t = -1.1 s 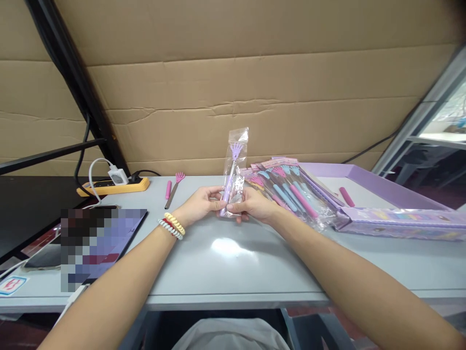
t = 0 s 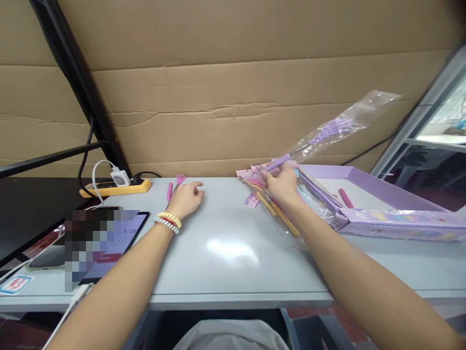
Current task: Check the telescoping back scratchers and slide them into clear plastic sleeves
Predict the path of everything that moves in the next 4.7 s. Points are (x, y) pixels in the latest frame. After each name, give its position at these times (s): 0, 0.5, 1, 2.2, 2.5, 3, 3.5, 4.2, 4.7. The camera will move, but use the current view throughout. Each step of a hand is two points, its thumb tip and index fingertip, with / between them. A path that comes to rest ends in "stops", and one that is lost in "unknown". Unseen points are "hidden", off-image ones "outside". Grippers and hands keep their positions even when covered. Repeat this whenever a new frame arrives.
purple back scratcher in clear sleeve: (313, 144) (249, 167) (238, 176) (208, 165) (215, 172) (222, 181) (225, 188) (228, 189) (229, 190)
small purple label card: (251, 200) hidden hidden (248, 201) (238, 206) (237, 212) (238, 216) (244, 195) (261, 175)
left hand: (202, 192)/(203, 186) (206, 201)/(202, 194) (225, 206)/(225, 199) (214, 192)/(211, 195) (215, 197)/(211, 201) (216, 207)/(216, 203) (211, 213)/(210, 209) stops
right hand: (260, 173)/(265, 170) (237, 207)/(237, 198) (231, 216)/(229, 207) (246, 195)/(250, 203) (245, 208)/(238, 210) (235, 218)/(240, 208) (239, 226)/(239, 207) (244, 200)/(247, 195) (261, 182)/(259, 175)

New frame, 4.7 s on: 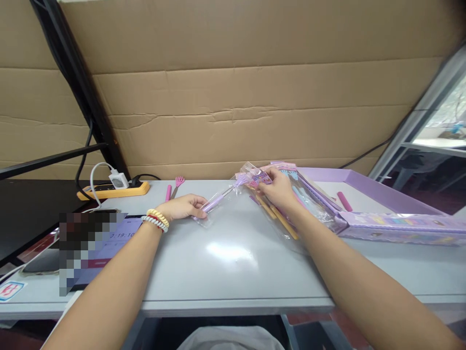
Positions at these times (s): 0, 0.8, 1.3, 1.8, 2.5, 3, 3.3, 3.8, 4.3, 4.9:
purple back scratcher in clear sleeve: (229, 193) (230, 194) (232, 198) (233, 197) (232, 198) (231, 198) (231, 198) (231, 198) (231, 199) (224, 169)
small purple label card: (261, 178) (256, 178) (268, 173) (268, 173) (263, 177) (261, 179) (260, 178) (258, 177) (260, 179) (231, 132)
left hand: (209, 219)/(210, 213) (210, 221)/(211, 215) (209, 223)/(214, 218) (210, 223)/(212, 219) (208, 222)/(212, 218) (208, 221)/(211, 216) (208, 220)/(211, 216) (209, 220)/(213, 216) (208, 220)/(211, 216) (220, 206)/(217, 199)
right hand: (260, 185)/(258, 178) (260, 182)/(256, 180) (267, 178)/(269, 177) (267, 175)/(281, 171) (265, 175)/(265, 174) (266, 181)/(264, 175) (265, 181)/(266, 173) (264, 179)/(264, 172) (255, 181)/(263, 181) (232, 204)/(233, 197)

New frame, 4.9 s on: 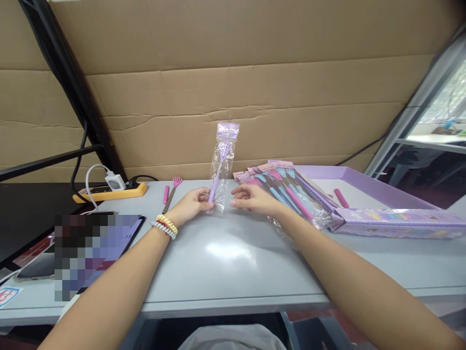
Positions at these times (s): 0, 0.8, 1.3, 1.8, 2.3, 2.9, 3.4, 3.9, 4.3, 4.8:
purple back scratcher in clear sleeve: (222, 168) (216, 198) (219, 207) stops
small purple label card: (228, 131) (211, 174) (212, 184) stops
pink-claw telescoping metal back scratcher: (172, 193) (172, 193) (172, 193) (171, 189) (195, 180) (235, 191) (238, 188) (238, 185) (235, 191) (222, 207)
pink handle grip: (166, 194) (166, 194) (166, 194) (166, 194) (166, 194) (166, 194) (172, 195) (176, 195) (174, 197) (171, 199)
left hand: (218, 206)/(215, 199) (228, 224)/(212, 225) (202, 195)/(195, 200) (176, 199)/(171, 196) (192, 189)/(188, 191) (216, 196)/(213, 197) (179, 192)/(173, 188) (177, 197)/(172, 195) (191, 194)/(187, 187) (215, 205)/(221, 203)
right hand: (231, 203)/(232, 196) (226, 215)/(221, 207) (227, 219)/(227, 196) (228, 213)/(227, 206) (228, 206)/(229, 204) (230, 191)/(232, 201) (238, 183)/(237, 186) (243, 180)/(236, 183) (239, 183)/(236, 186) (221, 215)/(215, 208)

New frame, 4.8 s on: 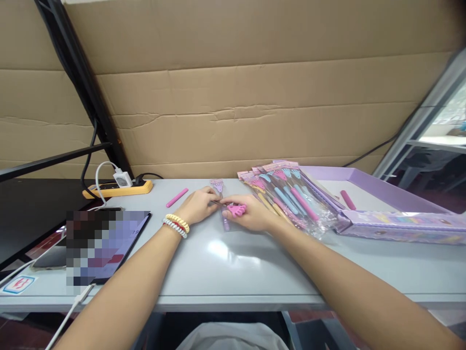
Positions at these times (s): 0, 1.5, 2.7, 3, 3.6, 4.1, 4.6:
purple back scratcher in clear sleeve: (223, 206) (220, 200) (232, 197) (270, 168) (307, 189) (303, 186) (303, 186)
small purple label card: (216, 183) (215, 180) (219, 176) (251, 140) (285, 160) stops
pink-claw telescoping metal back scratcher: (227, 205) (210, 217) (207, 215) (207, 215) (207, 215) (207, 215) (214, 213)
pink handle grip: (177, 197) (177, 197) (177, 197) (177, 197) (177, 197) (182, 191) (186, 192)
left hand: (219, 204)/(225, 202) (225, 214)/(219, 215) (227, 209)/(219, 206) (217, 205)/(211, 202) (213, 205)/(207, 202) (185, 191)/(177, 191) (185, 195)/(182, 194)
right hand: (226, 213)/(219, 206) (224, 211)/(239, 217) (243, 208)/(244, 211) (281, 177)/(285, 182) (312, 195)/(320, 197) (241, 195)/(241, 190) (217, 224)/(221, 225)

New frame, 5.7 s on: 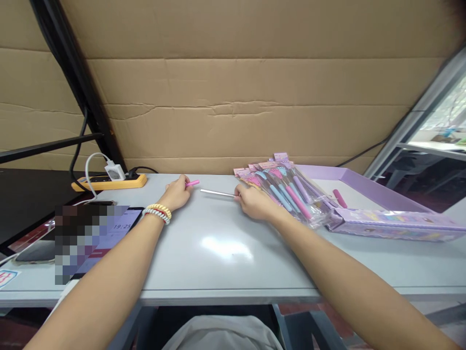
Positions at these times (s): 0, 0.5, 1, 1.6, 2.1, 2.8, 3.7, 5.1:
pink-claw telescoping metal back scratcher: (230, 195) (231, 192) (231, 195) (230, 196) (229, 198) (231, 196) (220, 200) (222, 205)
pink handle grip: (190, 184) (194, 185) (195, 190) (203, 195) (210, 198) (199, 189) (191, 190) (206, 200)
left hand: (190, 186)/(190, 185) (200, 185)/(199, 186) (203, 190)/(202, 192) (210, 194)/(209, 198) (215, 198)/(214, 203) (209, 185)/(197, 197) (177, 171)/(179, 178) (201, 190)/(194, 200)
right hand: (237, 198)/(237, 197) (238, 195)/(235, 194) (239, 199)/(236, 204) (236, 199)/(236, 202) (237, 202)/(235, 203) (239, 201)/(238, 201) (226, 207)/(234, 215) (225, 204)/(233, 218)

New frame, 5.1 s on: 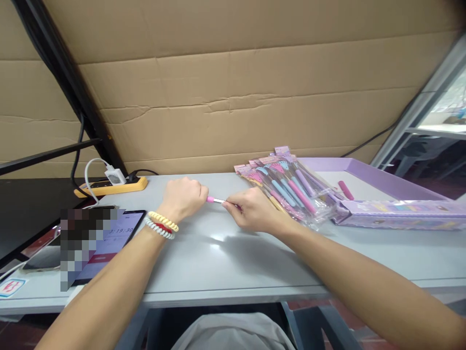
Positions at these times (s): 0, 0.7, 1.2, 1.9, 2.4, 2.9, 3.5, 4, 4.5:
pink-claw telescoping metal back scratcher: (224, 202) (229, 196) (230, 170) (264, 159) (269, 163) (269, 168) (253, 159) (243, 161) (245, 164)
pink handle grip: (206, 198) (194, 194) (175, 181) (180, 177) hidden hidden (173, 168) (166, 169) (167, 172)
left hand: (201, 189)/(195, 199) (225, 198)/(227, 196) (199, 177)/(200, 181) (190, 176)/(193, 179) (178, 178)/(182, 179) (180, 185)/(184, 186) (192, 168)/(190, 171) (190, 170)/(188, 174) (191, 171)/(188, 177)
right hand: (226, 202)/(235, 215) (234, 198)/(233, 195) (264, 159)/(264, 163) (365, 130)/(362, 134) (402, 141)/(391, 146) (405, 143)/(398, 141) (329, 147)/(331, 147) (307, 142)/(317, 152) (312, 146)/(318, 155)

